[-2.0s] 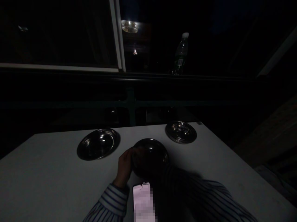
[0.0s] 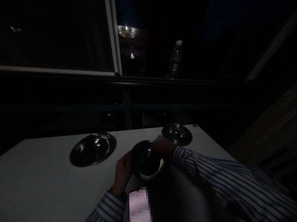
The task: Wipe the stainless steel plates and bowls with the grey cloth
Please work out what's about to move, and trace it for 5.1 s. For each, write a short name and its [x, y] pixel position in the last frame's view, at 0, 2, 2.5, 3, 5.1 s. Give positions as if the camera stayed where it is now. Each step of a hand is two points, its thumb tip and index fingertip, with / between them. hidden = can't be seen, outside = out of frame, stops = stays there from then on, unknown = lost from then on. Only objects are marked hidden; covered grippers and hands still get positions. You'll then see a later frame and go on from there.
grey cloth: [160, 141] hidden hidden [131, 151] [140, 144]
left hand: [132, 154]/[135, 152] [123, 156]/[130, 162] [119, 156]/[129, 163] [122, 155]/[130, 164] [120, 154]/[132, 162]

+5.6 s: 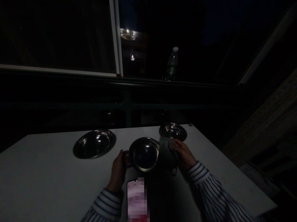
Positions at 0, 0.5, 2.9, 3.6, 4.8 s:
stainless steel bowl: [145, 154] [146, 153] [141, 134] [141, 134] hidden
grey cloth: [167, 153] [177, 170] hidden hidden hidden
stack of stainless steel plates: [173, 131] [173, 131] [172, 132] [168, 121] [145, 135]
left hand: [124, 150]/[130, 152] [133, 156]/[135, 156] [164, 133]/[167, 136] [156, 123]/[156, 123] unknown
right hand: [170, 144]/[170, 141] [184, 167]/[179, 161] [180, 128]/[180, 132] [179, 118]/[177, 120] [158, 130]/[154, 132]

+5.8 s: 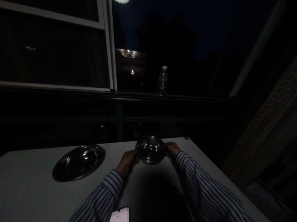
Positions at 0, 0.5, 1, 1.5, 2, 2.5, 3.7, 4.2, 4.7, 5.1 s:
grey cloth: hidden hidden [166, 205] [168, 203] [159, 194] [154, 189] stops
stack of stainless steel plates: [151, 149] [167, 151] stops
right hand: [162, 143]/[162, 148] [176, 145]/[177, 150] [182, 148]/[179, 149] [175, 192]/[171, 183] [166, 178]/[163, 174] [143, 221]/[143, 210] [118, 210]/[115, 201] [77, 181]/[79, 181] [74, 183]/[79, 183] [74, 182]/[80, 182]

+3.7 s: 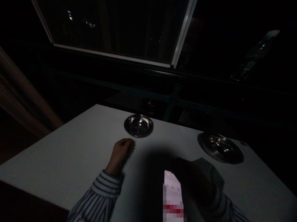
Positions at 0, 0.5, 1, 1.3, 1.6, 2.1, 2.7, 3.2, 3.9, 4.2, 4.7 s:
shallow stainless steel dish: [138, 126] [138, 126] [138, 125] [138, 125] [138, 125] [139, 125] [138, 126] [141, 121] [171, 135] [176, 144] [177, 145]
left hand: [131, 139]/[132, 140] [132, 137]/[133, 137] [133, 136]/[134, 138] [133, 136]/[134, 138] [133, 136]/[134, 138] [132, 137]/[134, 139] [129, 127]/[130, 126] [128, 124]/[127, 121] [155, 135]/[154, 131] [164, 141]/[163, 137] [166, 142]/[163, 138]
right hand: [171, 170]/[166, 163] [138, 137]/[138, 137] [136, 137]/[137, 138] [137, 137]/[138, 138] [137, 137]/[137, 138] [136, 136]/[137, 137] [136, 135]/[136, 136] [157, 118]/[156, 115] [189, 132]/[185, 134] [195, 146]/[192, 151] [208, 170]/[205, 166]

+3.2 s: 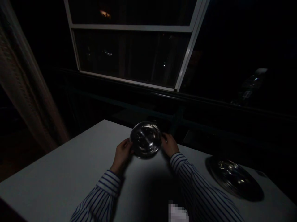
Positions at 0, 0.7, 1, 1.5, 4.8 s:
grey cloth: [222, 209] [222, 209] [222, 209] [228, 213] [180, 179]
shallow stainless steel dish: [146, 139] [177, 157] [184, 168] [187, 170] hidden
left hand: [134, 142]/[133, 138] [160, 156]/[159, 151] [170, 164]/[168, 159] [172, 164]/[168, 160] unknown
right hand: [162, 137]/[161, 134] [196, 155]/[191, 157] [204, 173]/[201, 178] [223, 206]/[218, 200] [172, 192]/[167, 186]

